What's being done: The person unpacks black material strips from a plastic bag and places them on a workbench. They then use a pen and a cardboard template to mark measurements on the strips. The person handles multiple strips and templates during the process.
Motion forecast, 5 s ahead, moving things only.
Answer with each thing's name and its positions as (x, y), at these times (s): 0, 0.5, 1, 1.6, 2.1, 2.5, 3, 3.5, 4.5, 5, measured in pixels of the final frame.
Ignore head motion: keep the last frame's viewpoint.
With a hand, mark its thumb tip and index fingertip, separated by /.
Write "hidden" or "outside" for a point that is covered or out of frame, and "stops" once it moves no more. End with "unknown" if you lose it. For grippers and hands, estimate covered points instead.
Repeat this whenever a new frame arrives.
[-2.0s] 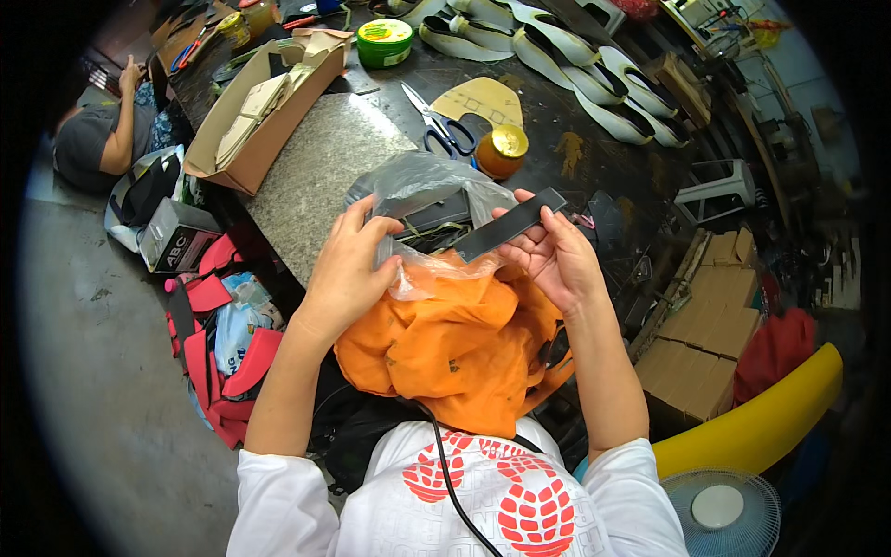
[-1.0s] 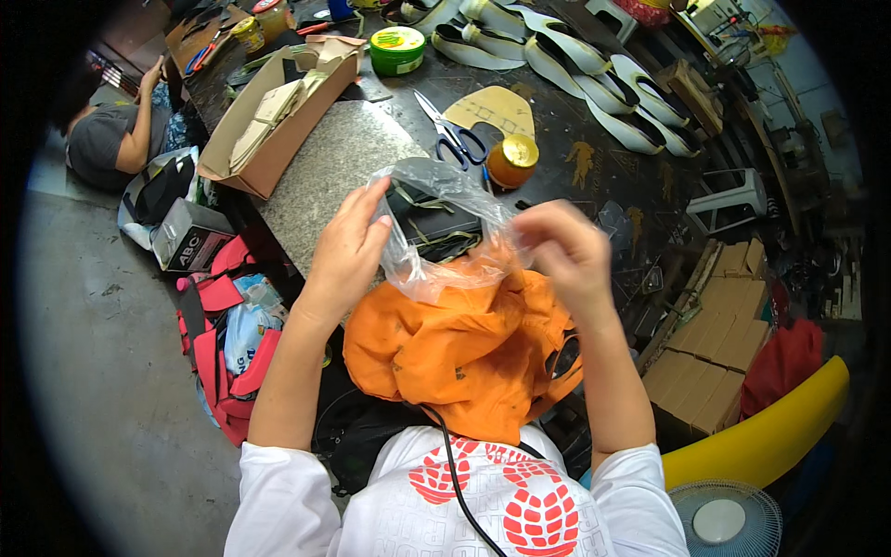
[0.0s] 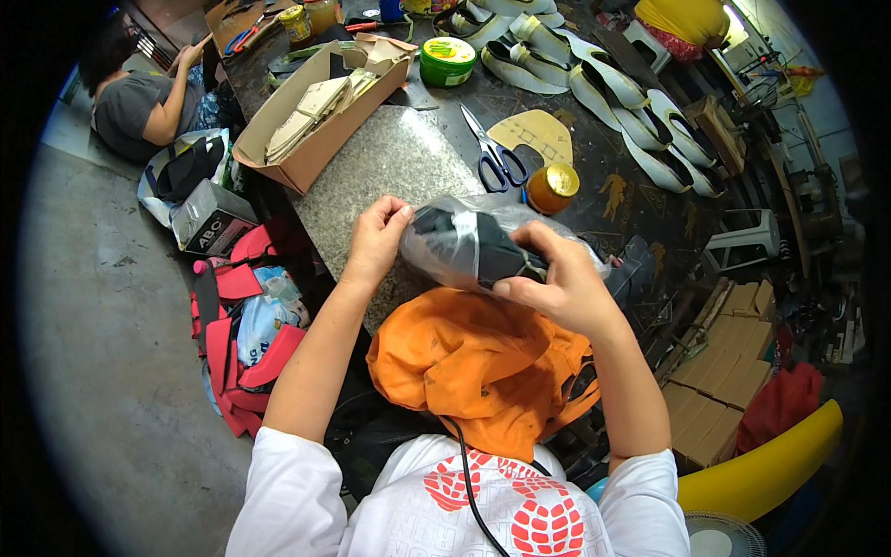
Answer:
clear plastic bag: (466, 240) (453, 251) (458, 262) (464, 264) (461, 259) (452, 255) (456, 254) (467, 252) (492, 304) (476, 275)
tied bundle of black strips: (484, 248) (503, 255) (426, 164) (439, 183) stops
tied bundle of dark teal fabric: hidden hidden hidden hidden hidden hidden (455, 239) (496, 252) (505, 296) (526, 291)
left hand: (408, 212)/(412, 214) (424, 234)/(423, 221) (468, 306)/(445, 299) (397, 265)/(418, 263) (367, 283)/(399, 233) (415, 299)/(432, 260) (416, 275)/(422, 220) (469, 287)/(437, 208) (455, 258)/(460, 225) (463, 317)/(477, 249)
right hand: (499, 280)/(513, 243) (498, 274)/(524, 250) (444, 193)/(453, 156) (494, 259)/(490, 238) (483, 284)/(469, 247) (481, 273)/(473, 232) (480, 265)/(472, 227) (500, 287)/(508, 238) (537, 321)/(529, 276) (569, 274)/(542, 278)

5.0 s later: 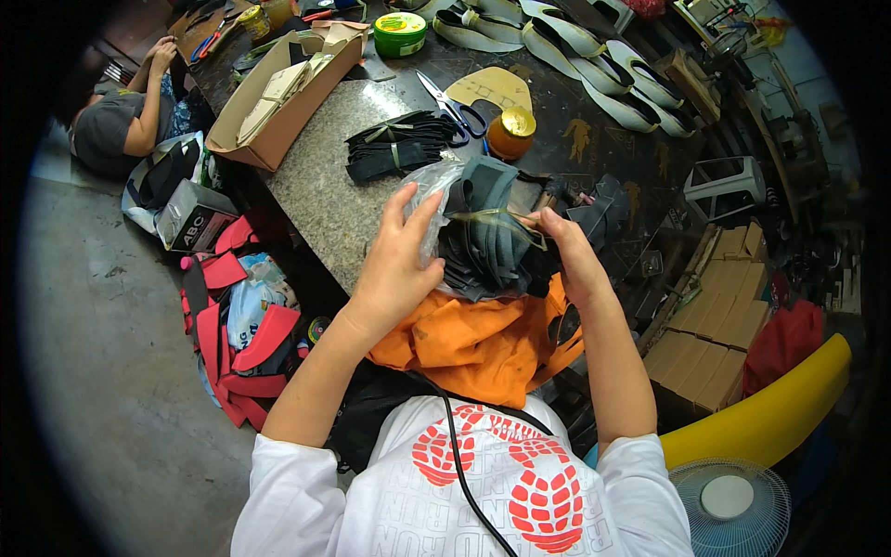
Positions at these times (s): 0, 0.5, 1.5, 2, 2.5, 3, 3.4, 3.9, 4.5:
clear plastic bag: (432, 206) (440, 201) (455, 187) (435, 176) stops
tied bundle of dark teal fabric: (494, 230) (504, 230) (594, 258) (584, 262) (601, 286) (550, 299) (568, 279) (628, 282) hidden
orange cloth tote bag: (473, 341) (473, 341) (473, 341) (457, 307) (459, 288) (434, 278) (470, 305) (463, 297) (452, 299)
left hand: (434, 263)/(438, 192) (456, 273)/(462, 209) (412, 249)/(409, 178) (488, 350)/(496, 320) (410, 270)/(434, 232) (512, 348)/(508, 292) (436, 299)/(438, 212) (388, 330)/(419, 272) (371, 343)/(425, 253)
right hand: (533, 206)/(510, 218) (521, 231)/(511, 208) (619, 288)/(612, 237) (595, 289)/(603, 252) (608, 319)/(603, 273) (579, 330)/(545, 286) (590, 314)/(567, 248) (639, 330)/(597, 277) (493, 358)/(465, 333)

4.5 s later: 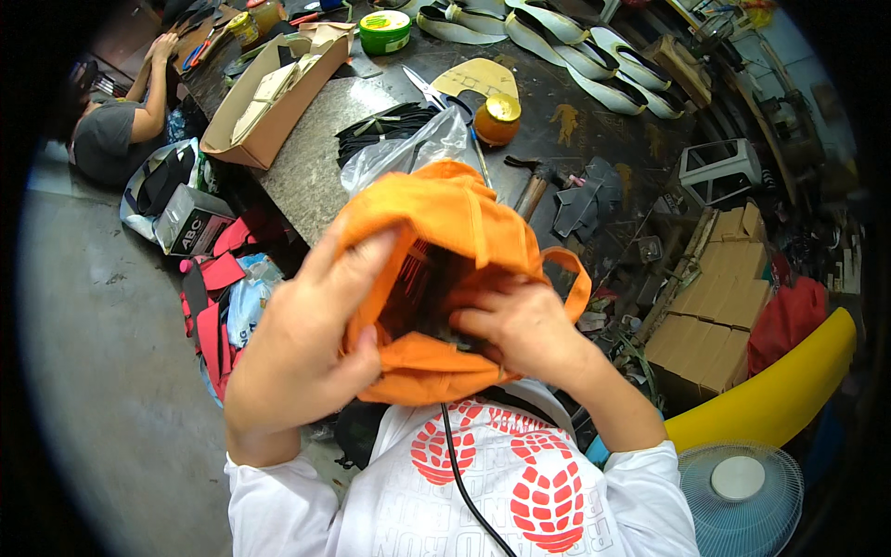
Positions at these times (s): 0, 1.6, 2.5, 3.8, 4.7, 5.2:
orange cloth tote bag: (443, 278) hidden (436, 276) (352, 258) (403, 290) (448, 304)
bunch of dark flat material pieces: (588, 198) (594, 196) (485, 298) hidden hidden hidden
right hand: (489, 341)/(459, 316) (596, 218)/(602, 175) (535, 332)/(494, 277) (484, 322)/(487, 241) (540, 295)/(539, 291) (575, 477)/(584, 463)

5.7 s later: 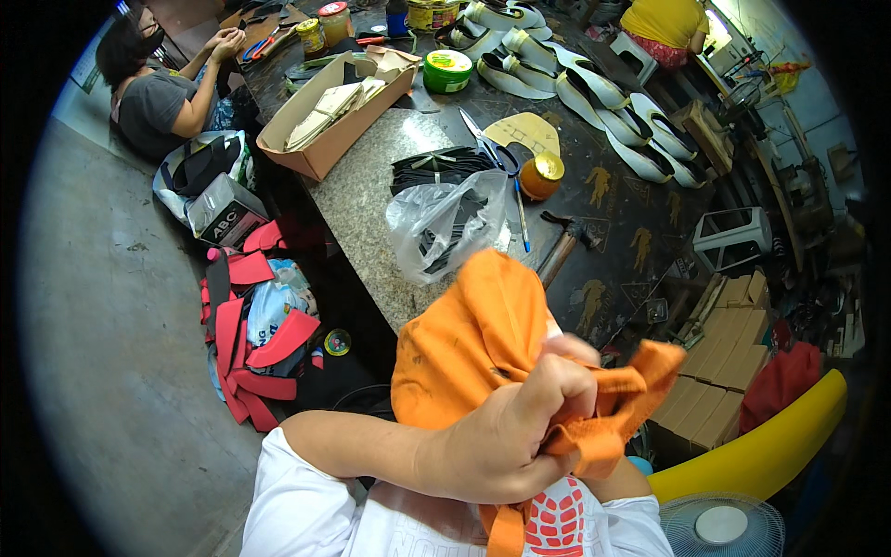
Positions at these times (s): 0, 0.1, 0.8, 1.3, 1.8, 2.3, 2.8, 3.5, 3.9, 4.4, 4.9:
clear plastic bag: (447, 226) (447, 226) (447, 226) (447, 226) (447, 226) (447, 226) (447, 226) (447, 226) (447, 226) (471, 224) (527, 289)
orange cloth tote bag: (501, 369) (509, 378) (547, 364) (529, 387) (655, 377) (600, 343) hidden hidden hidden hidden hidden
wooden-handled hammer: (561, 251) (561, 251) (561, 251) (561, 251) (561, 251) (561, 251) (561, 251) (561, 251) (561, 251) (571, 253) (579, 272)
left hand: (572, 452)/(585, 399) (576, 466)/(589, 386) (556, 371)/(552, 348) (533, 387)/(526, 365) (472, 326)/(480, 311) (477, 340)/(477, 326) (468, 346)/(471, 337) (469, 345)/(473, 338) (482, 349)/(484, 336) (463, 268)/(463, 234) (518, 296)/(506, 268)
right hand: (553, 401)/(600, 336) (574, 403)/(617, 333) (608, 348)/(626, 325) (508, 426)/(550, 368) (673, 395)/(681, 387) (583, 347)/(571, 345) (549, 359)/(543, 359) (599, 355)/(599, 353) (541, 281)/(546, 269) (532, 225)/(525, 212) (557, 261)/(557, 253)

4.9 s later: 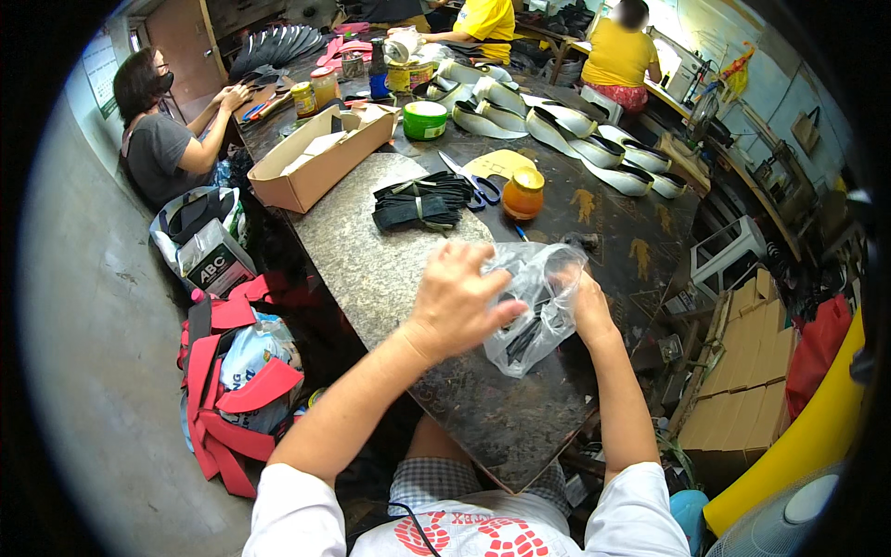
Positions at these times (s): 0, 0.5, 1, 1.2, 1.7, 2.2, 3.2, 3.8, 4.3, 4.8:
clear plastic bag: (526, 304) (519, 310) (519, 310) (522, 307) (548, 271) stops
tied bundle of black strips: (422, 201) (431, 220) (437, 309) (436, 310) (409, 278) (450, 305) (464, 316) stops
blue ballpoint pen: (526, 238) (597, 293) (603, 346) (591, 335) (566, 312) (490, 337) (493, 344) (497, 345) (494, 337) (453, 318)
wooden-handled hammer: (579, 265) (590, 303) stops
long open cardboard box: (322, 157) (322, 157) (322, 157) (322, 157) (322, 157) (322, 157) (326, 157) (391, 237) (390, 257) (391, 257)
tied stack of cardboard templates: (315, 150) (315, 150) (315, 150) (315, 150) (315, 150) (315, 150) (315, 150) (315, 150) (315, 150) (388, 248)
left hand: (517, 304)/(498, 280) (431, 247)/(405, 210) (434, 323)/(411, 299) (425, 309)/(409, 288) (382, 262)/(375, 247) (431, 295)/(424, 272) (338, 190)/(334, 182) (379, 316)/(379, 310) (372, 339)/(360, 318) (376, 294)/(362, 261)
right hand: (555, 283)/(554, 275) (609, 314)/(603, 296) (618, 340)/(616, 335) (522, 355)/(515, 344) (560, 323)/(560, 301) (470, 345)/(470, 301) (477, 350)/(485, 325) (476, 348)/(485, 316) (483, 348)/(490, 305) (459, 321)/(441, 290)

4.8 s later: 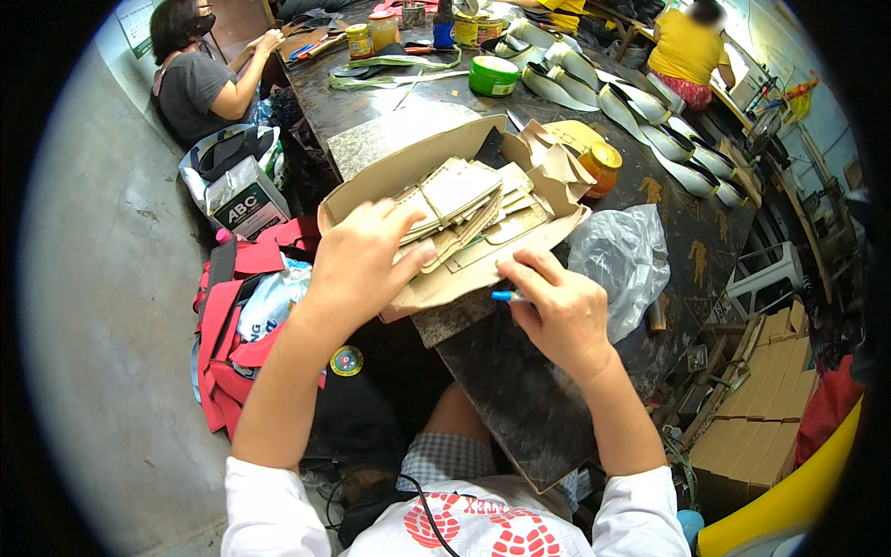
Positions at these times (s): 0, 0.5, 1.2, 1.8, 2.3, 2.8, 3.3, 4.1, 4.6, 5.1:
blue ballpoint pen: (518, 297) (582, 320) (527, 201) (532, 189) (529, 198) (492, 210) (469, 213) (504, 228) (515, 235) (531, 255)
tied stack of cardboard templates: (439, 205) (445, 181) (437, 170) (440, 165) (433, 157) (435, 147) (428, 143) (427, 141) (418, 143) (428, 153)
yellow card template: hidden (449, 224) (449, 224) (471, 182) (483, 211) hidden hidden hidden hidden hidden
narrow labelled cardboard template: hidden hidden hidden hidden hidden hidden hidden (464, 222) (477, 204) (457, 198)
left hand: (429, 255)/(418, 216) (411, 216)/(417, 179) (407, 203)/(412, 179) (404, 212)/(400, 180) (405, 210)/(397, 184) (403, 211)/(393, 177) (397, 207)/(387, 173) (399, 205)/(388, 169) (397, 211)/(387, 175) (410, 221)/(396, 186)
right hand: (518, 298)/(506, 262) (551, 306)/(556, 278) (510, 211)/(492, 189) (522, 193)/(518, 183) (516, 201)/(503, 195) (478, 231)/(454, 200) (467, 229)/(449, 207) (495, 243)/(470, 220) (510, 238)/(489, 234) (527, 256)/(503, 242)

